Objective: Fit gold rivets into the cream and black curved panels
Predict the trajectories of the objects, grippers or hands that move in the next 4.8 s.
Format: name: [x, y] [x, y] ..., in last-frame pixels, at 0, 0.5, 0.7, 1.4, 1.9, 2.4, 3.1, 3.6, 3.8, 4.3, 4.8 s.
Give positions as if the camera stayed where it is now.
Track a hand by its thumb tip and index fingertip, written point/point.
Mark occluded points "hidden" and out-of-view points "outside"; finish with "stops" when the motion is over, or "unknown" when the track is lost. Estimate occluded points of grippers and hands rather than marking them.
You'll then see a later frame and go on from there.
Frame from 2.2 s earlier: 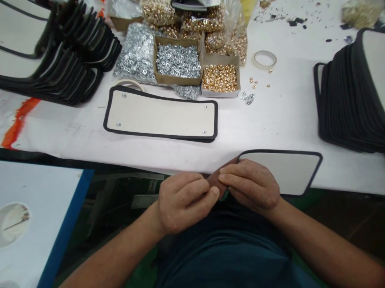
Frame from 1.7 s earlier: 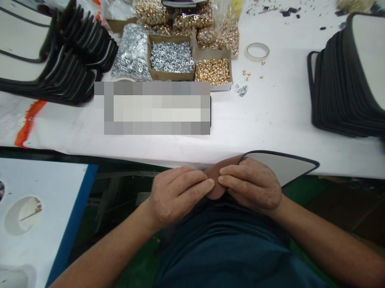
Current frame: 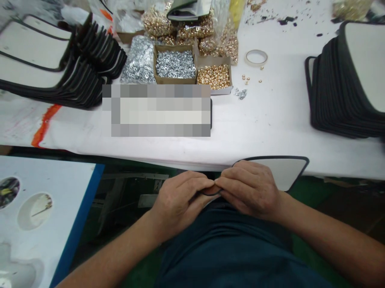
cream panel with black trim and brown back: [247, 179] [249, 181] [250, 182] [257, 181] [254, 177] [256, 185] [244, 200] [242, 200] [242, 200] [242, 198] [249, 201]
small silver rivet washer: hidden hidden hidden hidden hidden [218, 196] [213, 180] [212, 183] [212, 184] [213, 188] hidden
left hand: [212, 193]/[214, 189] [213, 192]/[205, 198] [214, 199]/[212, 200] [215, 205]/[218, 210] [213, 202]/[224, 199] [215, 194]/[217, 193] [211, 181]/[212, 179] [209, 184]/[211, 184] [208, 184]/[212, 183] [206, 192]/[217, 185] [208, 207]/[223, 207]
right hand: [220, 188]/[217, 186] [223, 187]/[219, 187] [225, 193]/[220, 192] [237, 199]/[231, 198] [234, 198]/[241, 200] [222, 198]/[222, 199] [215, 183]/[218, 185] [215, 186]/[217, 188] [215, 186]/[216, 189] [215, 188]/[213, 183] [225, 199]/[222, 198]

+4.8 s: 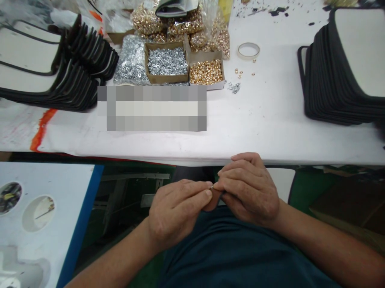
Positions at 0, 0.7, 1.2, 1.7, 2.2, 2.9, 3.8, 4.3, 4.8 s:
cream panel with black trim and brown back: [242, 190] [229, 182] [181, 144] [184, 156] [183, 162] [186, 185] [192, 183] [176, 187] [176, 187]
small silver rivet washer: hidden hidden hidden hidden hidden hidden [261, 176] [191, 166] [192, 164]
left hand: [204, 199]/[216, 197] [186, 167]/[187, 170] [134, 134]/[136, 135] [182, 140]/[181, 115] [185, 128]/[184, 117] [177, 167]/[187, 170] [183, 168]/[190, 167] [186, 166]/[186, 167] [187, 164]/[189, 163]
right hand: [219, 190]/[216, 189] [218, 170]/[209, 153] [234, 130]/[229, 124] [223, 136]/[220, 140] [228, 91]/[231, 89] [238, 94]/[236, 96] [243, 165]/[244, 159] [195, 169]/[194, 172] [195, 165]/[193, 169]

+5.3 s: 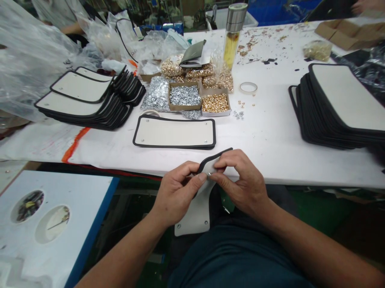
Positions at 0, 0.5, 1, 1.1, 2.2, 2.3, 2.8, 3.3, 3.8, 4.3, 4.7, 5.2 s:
cream panel with black trim and brown back: [196, 198] [196, 200] [197, 206] [197, 191] [211, 180] [212, 179] [214, 184] [211, 186] [212, 184] [230, 189] [229, 187] [233, 184]
small silver rivet washer: hidden hidden hidden hidden hidden hidden hidden hidden [244, 119] [201, 186] stops
left hand: [209, 175]/[210, 177] [205, 178]/[207, 176] [200, 174]/[200, 173] [185, 159]/[181, 157] [193, 143]/[189, 132] [197, 143]/[196, 137] [185, 180]/[195, 187] [187, 188]/[195, 188] [189, 182]/[191, 183] [195, 188]/[197, 184] [195, 188]/[197, 186] [199, 187]/[201, 186]
right hand: [212, 174]/[214, 168] [211, 174]/[212, 170] [211, 172]/[210, 170] [222, 152]/[219, 137] [242, 118]/[243, 121] [241, 117]/[243, 122] [243, 121]/[243, 120] [245, 122]/[245, 124] [243, 124]/[243, 125] [203, 187]/[203, 189] [201, 189]/[202, 192] [203, 186]/[204, 187]

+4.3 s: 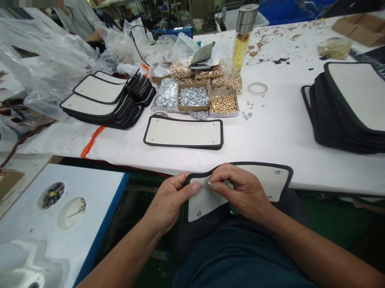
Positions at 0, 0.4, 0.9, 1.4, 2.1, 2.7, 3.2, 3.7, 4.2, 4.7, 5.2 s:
cream panel with black trim and brown back: [238, 188] [234, 186] [239, 184] [237, 188] [235, 186] [190, 150] [174, 123] stops
cream panel with black trim and brown back: [361, 96] [361, 96] [361, 96] [361, 96] [361, 96] [361, 96] [361, 96] [361, 96] outside [210, 168] [212, 173]
left hand: [203, 185]/[205, 182] [204, 185]/[205, 183] [207, 184]/[209, 183] [209, 185]/[214, 181] [206, 198]/[218, 192] [153, 138]/[150, 134] [147, 114]/[140, 110] [172, 146]/[172, 135] [198, 163]/[198, 158] [178, 147]/[176, 144] [183, 157]/[178, 147]
right hand: [211, 184]/[211, 186] [209, 186]/[210, 189] [211, 183]/[212, 184] [211, 186]/[212, 185] [218, 189]/[215, 190] [242, 149]/[243, 138] [219, 134]/[214, 125] [347, 115]/[358, 106] outside [266, 151]/[259, 151] [247, 111]/[250, 110]

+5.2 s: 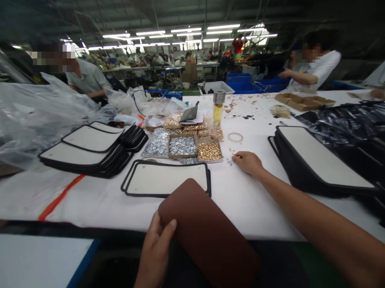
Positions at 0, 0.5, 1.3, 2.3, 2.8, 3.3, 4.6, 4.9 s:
cream panel with black trim and brown back: [208, 236] [211, 244] [239, 244] [246, 242] [246, 240] [248, 248] [250, 252] [251, 252]
left hand: [175, 217]/[169, 201] [164, 229]/[169, 208] [191, 219]/[194, 216] [193, 244]/[200, 237] [203, 241]/[206, 239] [206, 238]/[208, 233] [210, 245]/[210, 246] [210, 245]/[210, 246]
right hand: [233, 158]/[235, 156] [233, 162]/[233, 159] [269, 198]/[264, 188] [217, 246]/[207, 240] [217, 242]/[211, 232] [210, 240]/[209, 242] [211, 245]/[210, 248] [211, 245]/[210, 249]

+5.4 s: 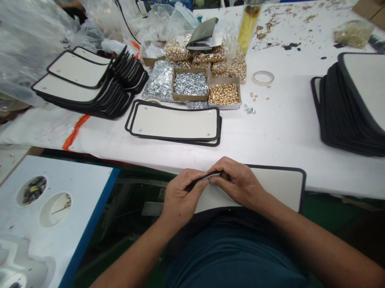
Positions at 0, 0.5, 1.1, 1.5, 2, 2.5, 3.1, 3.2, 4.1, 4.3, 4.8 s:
cream panel with black trim and brown back: [248, 190] [252, 184] [192, 180] [204, 183] [201, 205] [207, 215] [203, 213] [202, 212] [203, 211] [203, 213] [204, 220]
small silver rivet washer: hidden hidden hidden hidden hidden [236, 208] [231, 195] [228, 191] [217, 186] [217, 187] hidden
left hand: [208, 181]/[211, 179] [205, 181]/[203, 174] [175, 135]/[172, 133] [209, 145]/[210, 144] [209, 179]/[217, 180] [211, 194]/[218, 197] [216, 191]/[221, 189] [215, 184]/[215, 186] [215, 184]/[219, 186] [215, 185]/[221, 184] [214, 194]/[222, 191]
right hand: [210, 179]/[208, 176] [218, 166]/[217, 166] [252, 113]/[251, 115] [251, 111]/[254, 110] [256, 135]/[257, 138] [239, 210]/[240, 213] [233, 198]/[236, 202] [230, 193]/[232, 197] [220, 185]/[224, 187] [221, 183]/[225, 164] [220, 191]/[220, 189]

